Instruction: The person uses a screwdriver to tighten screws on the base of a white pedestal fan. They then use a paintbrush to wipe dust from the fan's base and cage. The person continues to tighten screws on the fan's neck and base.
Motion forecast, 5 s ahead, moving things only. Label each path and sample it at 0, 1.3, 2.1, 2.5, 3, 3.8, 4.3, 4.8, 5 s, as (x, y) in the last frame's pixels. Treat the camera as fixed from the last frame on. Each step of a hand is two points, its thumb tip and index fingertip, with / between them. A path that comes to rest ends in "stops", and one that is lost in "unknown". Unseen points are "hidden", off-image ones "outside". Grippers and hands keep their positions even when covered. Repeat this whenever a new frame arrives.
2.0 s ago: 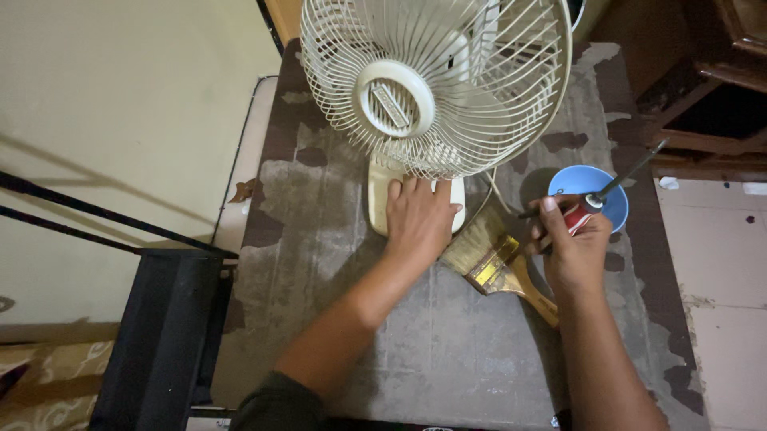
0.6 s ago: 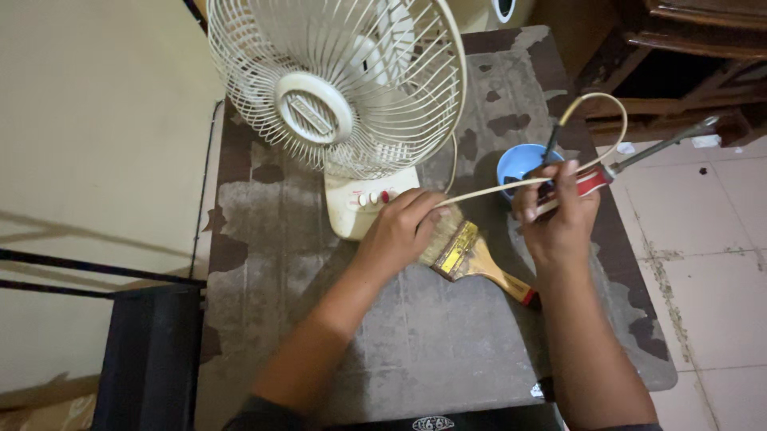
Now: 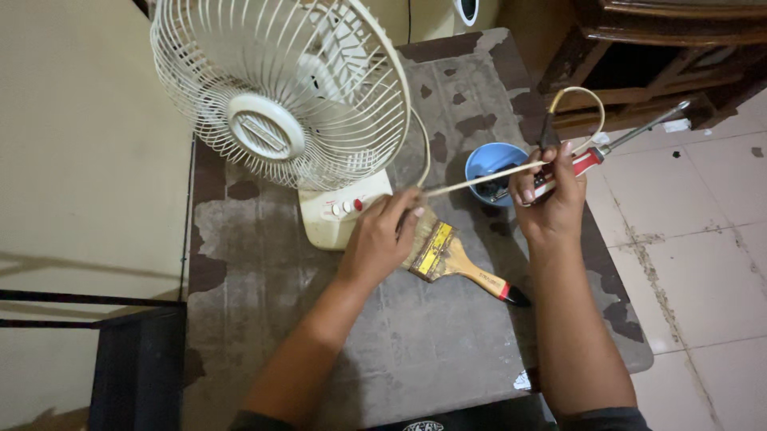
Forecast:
screwdriver with stars-and-stripes handle: (602, 152) (585, 138) (519, 145) (419, 177) (420, 172) (422, 181) (415, 181) stops
white power cord: (467, 183) (514, 142) (482, 86) stops
left hand: (418, 211)/(419, 191) (498, 131)/(489, 120) (426, 204)/(428, 183) (351, 198)/(341, 192) (344, 182)/(329, 167) (341, 186)/(329, 174) (355, 196)/(327, 182) (384, 231)/(388, 200) (383, 231)/(392, 206)
right hand: (574, 147)/(549, 159) (572, 139)/(588, 147) (508, 152)/(523, 166) (426, 201)/(427, 183) (421, 195)/(427, 175) (429, 200)/(426, 180) (414, 211)/(417, 194) (413, 225)/(426, 209) (408, 250)/(430, 226)

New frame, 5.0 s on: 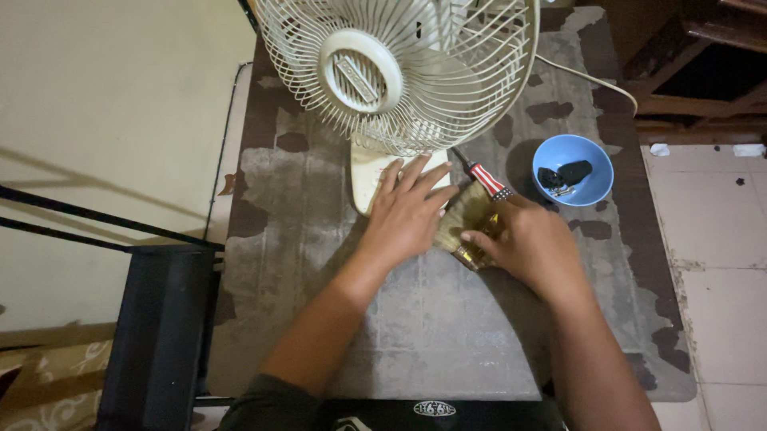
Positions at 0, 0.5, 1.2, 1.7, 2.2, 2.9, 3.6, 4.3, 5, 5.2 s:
wide paintbrush with wooden handle: (483, 241) (477, 237) (484, 248) (494, 245) (476, 225) (441, 201) (502, 193) (508, 187) (525, 188) (524, 188)
left hand: (438, 214)/(453, 189) (440, 211)/(456, 195) (464, 279)/(492, 235) (483, 272)/(502, 227) (476, 241)/(458, 189) (375, 162)/(378, 164) (408, 176)/(405, 163) (406, 147)/(400, 130) (407, 165)/(407, 150) (418, 161)/(395, 125)
right hand: (465, 237)/(491, 217) (465, 267)/(494, 233) (494, 263)/(520, 244) (510, 266)/(520, 243) (510, 258)/(506, 229) (525, 220)/(513, 197) (513, 180)/(510, 181) (516, 177)/(515, 181) (540, 167)/(545, 176) (541, 168)/(547, 171)

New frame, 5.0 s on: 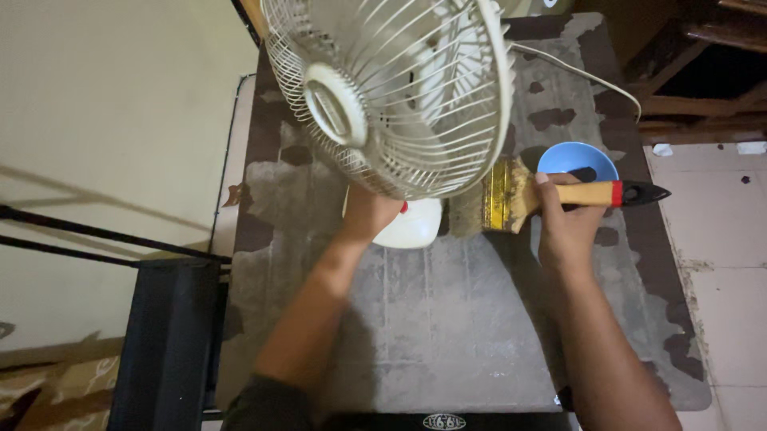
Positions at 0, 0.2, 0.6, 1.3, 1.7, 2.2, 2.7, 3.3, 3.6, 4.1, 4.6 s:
white table fan: (393, 105) (385, 102) (395, 98) (400, 119) (402, 116) (399, 118) (401, 116) (386, 117) (377, 125) stops
wide paintbrush with wooden handle: (530, 195) (529, 195) (527, 198) (517, 200) (515, 200) (519, 207) (502, 254) (512, 254) (527, 252) (586, 271) (588, 269)
left hand: (407, 180)/(407, 165) (418, 177)/(394, 142) (425, 170)/(416, 151) (402, 193)/(407, 176) (404, 189)/(405, 171) (406, 187)/(407, 169) (413, 188)/(416, 166) (416, 182)/(397, 170) (433, 198)/(414, 194) (520, 295)/(537, 232) (527, 264)/(539, 250)
right hand: (542, 179)/(547, 187) (543, 180)/(549, 183) (538, 181)/(543, 188) (527, 183)/(535, 188) (525, 184)/(528, 190) (528, 181)/(533, 190) (487, 229)/(492, 227) (508, 226)/(506, 222) (528, 212)/(534, 212) (642, 202)/(664, 226) (622, 221)/(634, 237)

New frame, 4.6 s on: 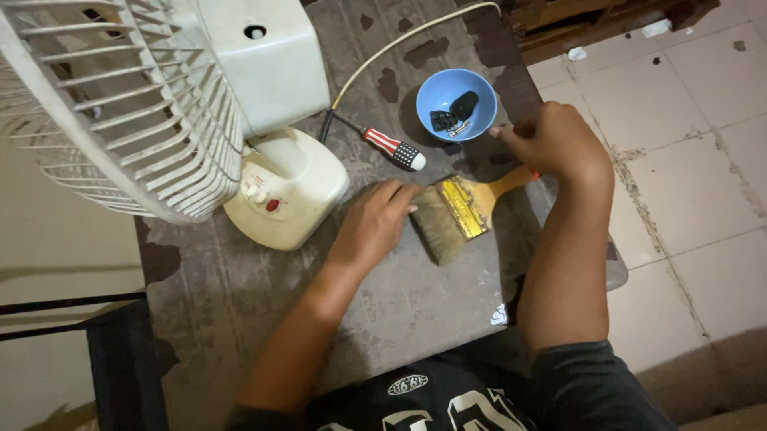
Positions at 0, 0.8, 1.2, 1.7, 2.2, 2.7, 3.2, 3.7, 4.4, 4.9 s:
white table fan: (180, 108) (191, 101) (209, 86) (238, 72) (235, 87) (257, 75) (255, 67) (253, 69) (252, 61) (211, 73)
screwdriver with stars-and-stripes handle: (369, 134) (369, 128) (375, 125) (370, 111) (381, 102) (383, 100) (389, 94) (388, 87) (386, 101) (368, 129)
left hand: (412, 207)/(418, 191) (249, 175)/(255, 182) (261, 158)/(252, 139) (286, 145)/(284, 123) (312, 159)/(293, 137) (301, 156)/(298, 134) (298, 152)/(292, 135) (276, 157)/(272, 139) (272, 147)/(257, 126) (248, 131)/(188, 118)
right hand: (496, 136)/(514, 149) (370, 177)/(375, 141) (370, 165)/(379, 153) (380, 126)/(381, 119) (399, 109)/(395, 107) (406, 100)/(396, 103) (405, 91)/(392, 102) (412, 89)/(397, 108) (412, 101)/(394, 116) (390, 125)/(380, 128)

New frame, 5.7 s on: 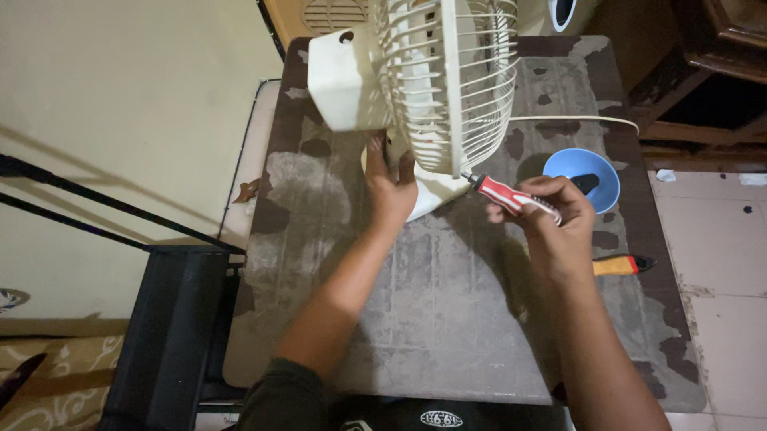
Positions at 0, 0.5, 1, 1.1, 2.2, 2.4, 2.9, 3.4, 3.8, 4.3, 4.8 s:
white table fan: (413, 98) (427, 97) (431, 95) stops
left hand: (407, 153)/(388, 129) (424, 151)/(384, 130) (413, 158)/(392, 136) (413, 160)/(394, 136) (412, 164)/(398, 140) (409, 165)/(399, 141) (409, 166)/(398, 146) (409, 165)/(394, 142) stops
right hand: (527, 201)/(528, 193) (511, 201)/(528, 199) (509, 195)/(522, 193) (514, 191)/(522, 191) (509, 188)/(505, 191) (504, 194)/(511, 181) (485, 199)/(472, 202) (493, 201)/(498, 176) (510, 188)/(502, 190) (494, 198)/(503, 179) (506, 187)/(513, 178)

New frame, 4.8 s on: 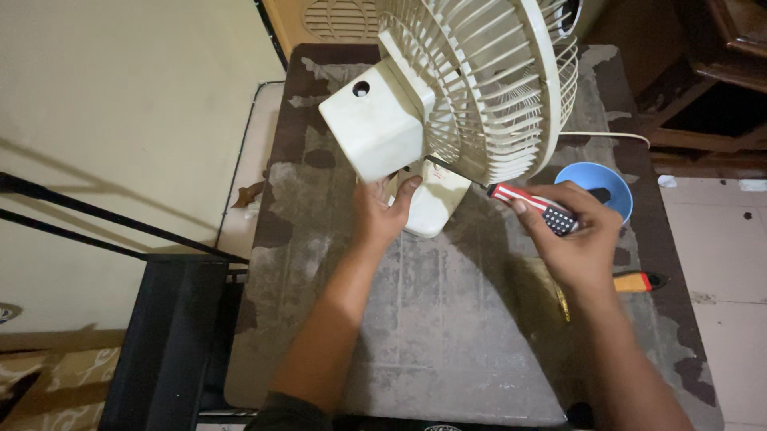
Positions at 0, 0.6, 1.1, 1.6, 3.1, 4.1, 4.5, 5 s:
white table fan: (443, 108) (446, 106) (445, 102) (452, 91) stops
right hand: (520, 203)/(526, 194) (546, 196)/(526, 216) (529, 208)/(537, 198) (540, 202)/(518, 216) (535, 204)/(520, 219) (533, 209)/(514, 219) stops

